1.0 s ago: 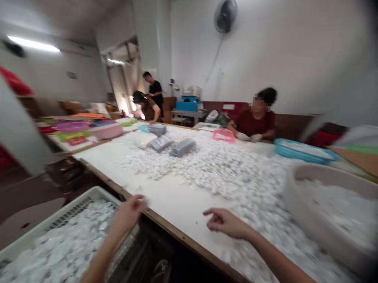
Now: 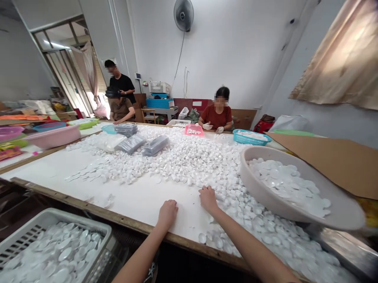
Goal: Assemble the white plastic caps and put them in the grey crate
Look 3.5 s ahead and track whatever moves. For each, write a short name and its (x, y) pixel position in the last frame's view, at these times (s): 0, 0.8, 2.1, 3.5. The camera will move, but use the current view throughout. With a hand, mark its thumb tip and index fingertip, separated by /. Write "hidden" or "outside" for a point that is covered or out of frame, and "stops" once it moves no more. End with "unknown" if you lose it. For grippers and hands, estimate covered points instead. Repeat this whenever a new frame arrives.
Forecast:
left hand: (176, 207)/(176, 205) (180, 204)/(181, 208) (96, 223)/(89, 218) (185, 212)/(183, 210)
right hand: (200, 196)/(198, 196) (181, 209)/(181, 210) (189, 184)/(189, 181) (183, 212)/(185, 212)

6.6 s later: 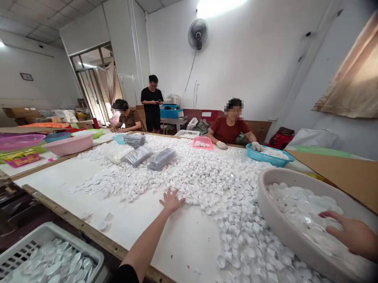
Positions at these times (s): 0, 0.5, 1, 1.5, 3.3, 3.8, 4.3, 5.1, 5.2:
handful of white plastic discs: (328, 226) (242, 227) (169, 228) (166, 229) stops
left hand: (184, 198)/(177, 189) (202, 254)/(199, 232) (204, 281)/(207, 257) (190, 264)/(191, 241) (184, 254)/(187, 241) (183, 256)/(187, 244) (172, 224)/(174, 219) (200, 248)/(198, 246) (199, 248)/(196, 244)

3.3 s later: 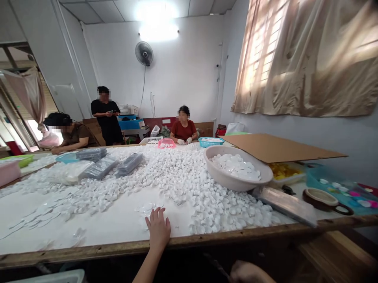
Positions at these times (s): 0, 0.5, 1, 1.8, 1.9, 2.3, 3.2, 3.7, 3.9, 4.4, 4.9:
left hand: (163, 219)/(164, 210) (163, 221)/(164, 212) (150, 208)/(151, 204) (175, 211)/(173, 212) (174, 212)/(172, 213) (178, 216)/(176, 216) unknown

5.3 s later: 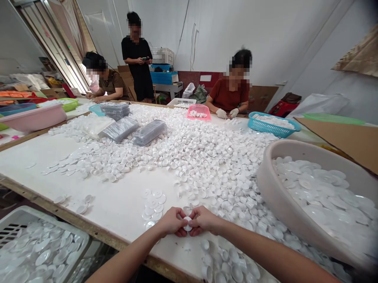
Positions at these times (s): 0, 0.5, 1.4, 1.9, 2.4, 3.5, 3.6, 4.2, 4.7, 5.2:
white plastic cap: (187, 223) (183, 229) hidden hidden hidden hidden hidden hidden hidden hidden
white plastic cap: hidden hidden (189, 229) (196, 222) (191, 225) hidden hidden hidden hidden hidden
left hand: (191, 221)/(186, 219) (182, 227)/(180, 227) (143, 200)/(145, 196) (188, 218)/(188, 222) (192, 222)/(189, 221) unknown
right hand: (188, 225)/(189, 222) (183, 229)/(183, 226) (191, 231)/(184, 223) (197, 217)/(194, 216) (194, 227)/(193, 222) (192, 205)/(188, 200) (192, 202)/(188, 199) (181, 219)/(180, 220) (182, 225)/(184, 223) (183, 227)/(185, 221)

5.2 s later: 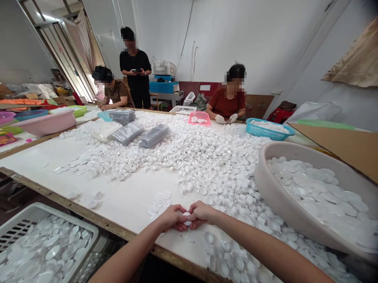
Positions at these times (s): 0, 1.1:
right hand: (188, 220)/(189, 215) (188, 194)/(185, 189)

